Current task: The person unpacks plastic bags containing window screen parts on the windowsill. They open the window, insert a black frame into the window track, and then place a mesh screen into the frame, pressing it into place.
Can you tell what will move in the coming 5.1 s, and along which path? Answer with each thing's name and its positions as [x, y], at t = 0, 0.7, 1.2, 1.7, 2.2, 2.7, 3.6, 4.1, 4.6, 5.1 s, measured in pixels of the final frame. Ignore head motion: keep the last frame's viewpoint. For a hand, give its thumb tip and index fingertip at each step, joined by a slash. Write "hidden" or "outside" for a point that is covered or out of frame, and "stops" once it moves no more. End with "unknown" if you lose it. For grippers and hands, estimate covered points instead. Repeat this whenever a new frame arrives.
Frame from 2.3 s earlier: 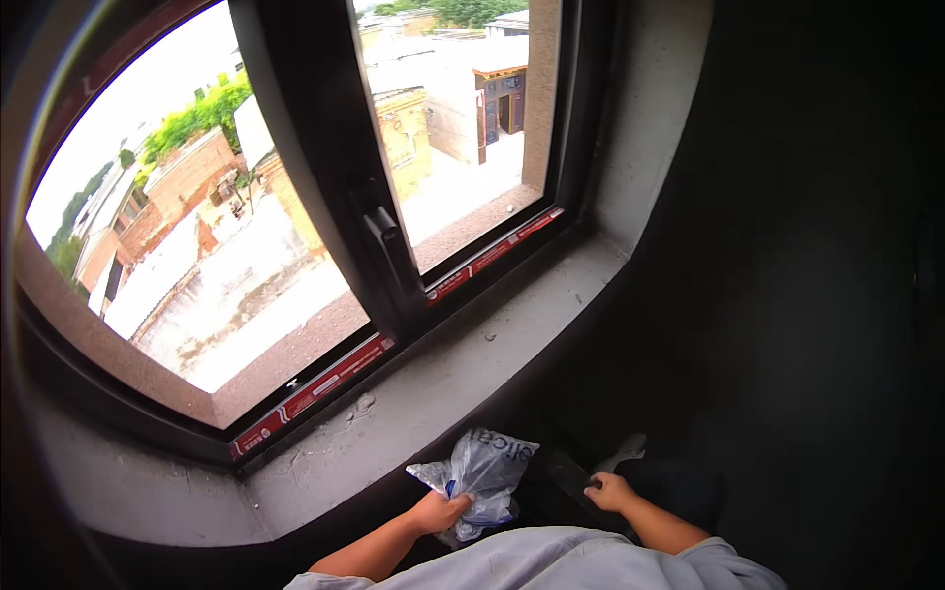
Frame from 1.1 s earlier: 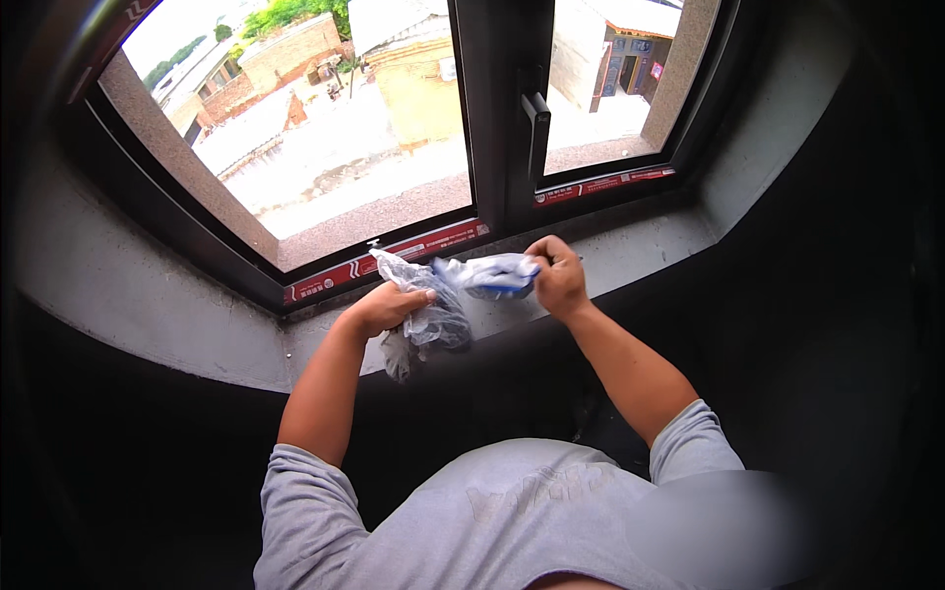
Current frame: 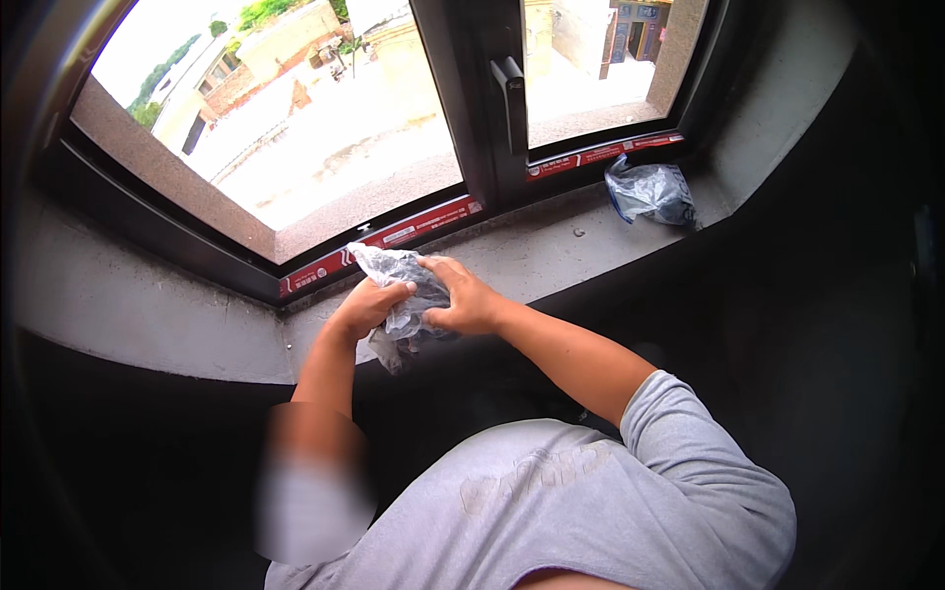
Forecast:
large clear bag of black parts: [409, 292] [462, 260] [465, 266] [479, 266] stops
small clear bag with red and black label: [390, 348] [353, 308] stops
left hand: [413, 286]/[419, 279] [342, 262]/[348, 282] [330, 267]/[313, 282] [368, 260]/[362, 279] [390, 237]/[393, 247] [405, 252]/[401, 256] [480, 297]/[477, 294] [635, 223]/[633, 220] [617, 227]/[605, 217] [615, 201]/[611, 199]
right hand: [434, 297]/[426, 267] [483, 275]/[472, 262] [511, 275]/[507, 271] [546, 305]/[544, 301] [567, 338]/[564, 334] [584, 353]/[581, 351] [653, 197]/[649, 190] [646, 210]/[639, 201] [637, 224]/[631, 216] [637, 222]/[633, 213]

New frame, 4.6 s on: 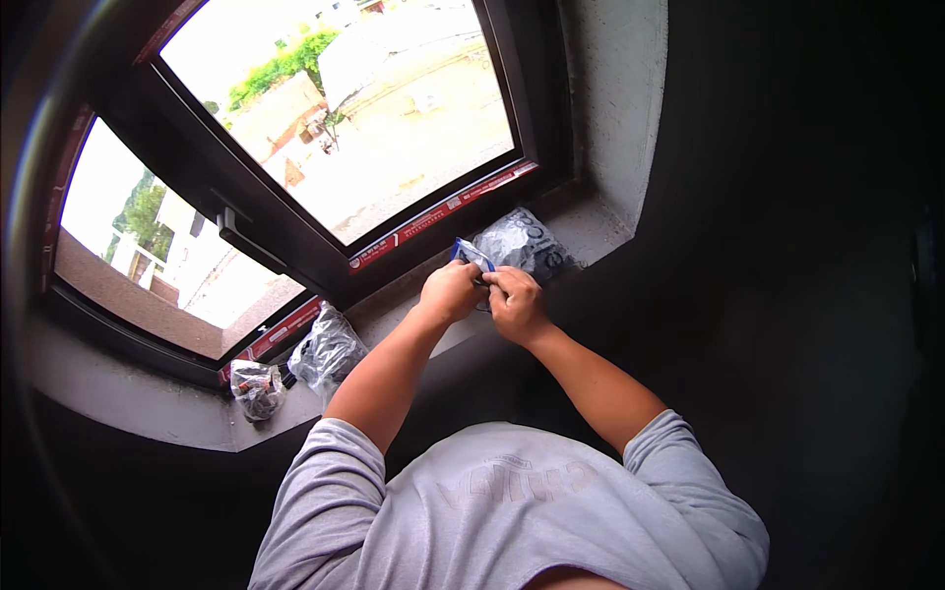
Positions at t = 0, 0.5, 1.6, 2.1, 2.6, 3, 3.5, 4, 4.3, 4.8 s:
clear zip bag with blue seal: [512, 249] [515, 251] [494, 270] stops
small black plastic cap: hidden hidden [430, 259] [468, 244] [454, 150] [463, 164] [469, 169] [440, 212] [442, 214] [449, 217]
left hand: [487, 290]/[475, 281] [468, 265]/[467, 263] [309, 308]/[327, 306] [294, 273]/[301, 300] [299, 315]/[291, 306] [299, 340]/[288, 327] [288, 345]/[275, 329] [289, 341]/[275, 322] stops
right hand: [496, 285]/[488, 277] [494, 283]/[490, 274] [449, 256]/[440, 256] [478, 239]/[476, 240] [461, 152]/[464, 153] [472, 164]/[474, 161] [475, 169]/[470, 159] [450, 198]/[452, 205] [454, 199]/[451, 207] [462, 202]/[455, 208]

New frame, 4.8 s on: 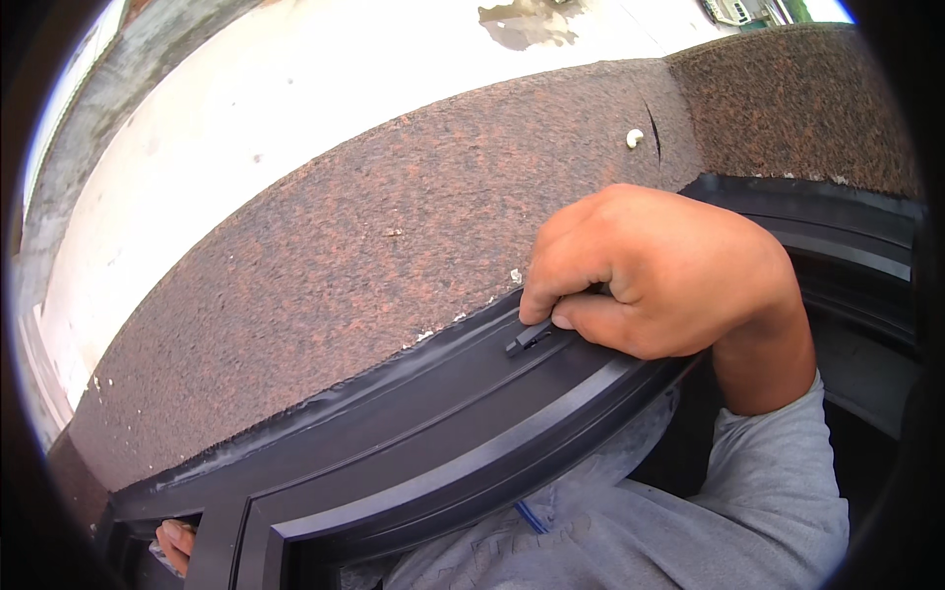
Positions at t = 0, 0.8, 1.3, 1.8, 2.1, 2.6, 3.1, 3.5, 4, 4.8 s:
small black plastic cap: hidden hidden hidden hidden hidden [155, 520] [124, 529] [97, 494] hidden hidden
left hand: [196, 528]/[161, 532] [203, 516]/[161, 524] [215, 480]/[166, 492] [213, 485]/[177, 503] [176, 453]/[143, 448] [111, 515]/[134, 519] [128, 539]/[118, 520] [91, 496]/[91, 491] [129, 458]/[129, 443] [139, 465]/[140, 447]
right hand: [578, 306]/[545, 307] [575, 311]/[541, 319] [548, 338]/[520, 347] [507, 259]/[497, 237] [353, 420]/[330, 351] [436, 391]/[463, 359] [468, 334]/[492, 291] [472, 365]/[480, 321] [447, 412]/[451, 365] [414, 486]/[459, 455]

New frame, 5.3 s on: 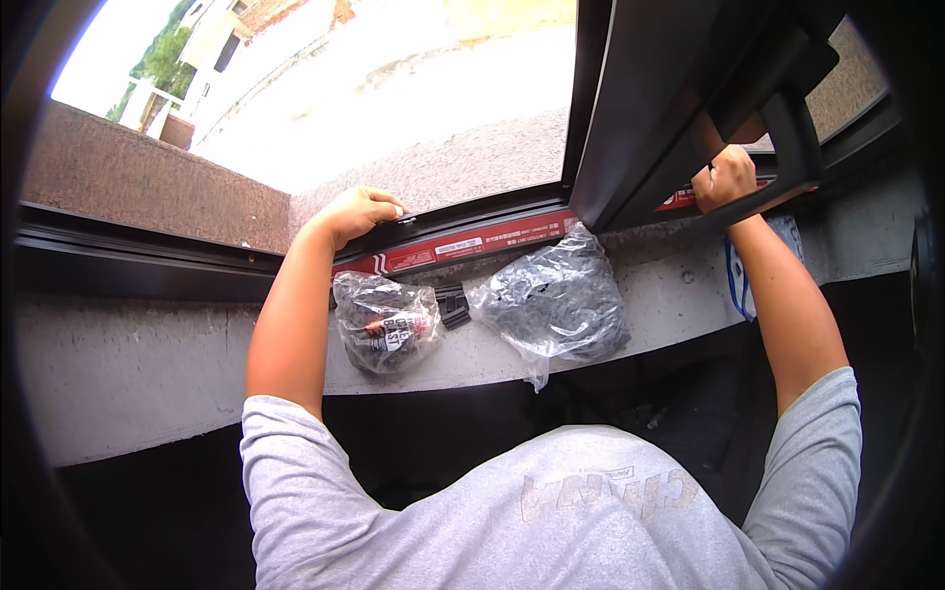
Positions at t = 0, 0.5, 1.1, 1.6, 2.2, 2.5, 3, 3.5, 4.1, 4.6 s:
left hand: [396, 216]/[403, 217] [395, 219]/[409, 213] [385, 221]/[399, 216] [394, 214]/[412, 213] [435, 249]/[434, 217] [449, 256]/[447, 189] unknown
right hand: [702, 160]/[709, 162] [699, 156]/[700, 149] [697, 157]/[698, 149] [692, 158]/[695, 144] [688, 155]/[693, 156] [681, 97]/[670, 115] unknown

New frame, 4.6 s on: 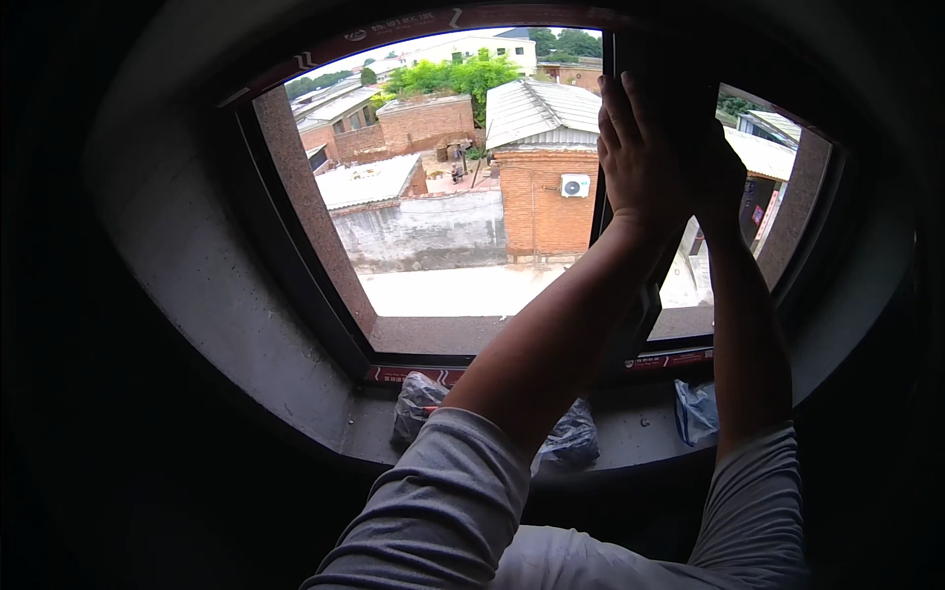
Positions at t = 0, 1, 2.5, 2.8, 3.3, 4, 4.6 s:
long black frame strip: hidden [632, 426] [614, 399] stops
long black frame strip: hidden hidden [823, 265] [823, 266] [839, 290] [822, 326] hidden
black frame strip with red tape: hidden hidden [788, 108] [788, 108] [788, 108] [788, 108] [785, 235]
left hand: [706, 144]/[625, 76] [686, 137]/[629, 69] [657, 143]/[619, 86] [658, 145]/[625, 87] [656, 140]/[632, 84] [662, 142]/[628, 86] [663, 147]/[616, 84]
right hand: [682, 142]/[703, 115] [753, 376]/[735, 375] [828, 188]/[838, 206] [829, 197]/[837, 213] [850, 221]/[853, 247] [850, 181]/[826, 190] [835, 173]/[818, 176]

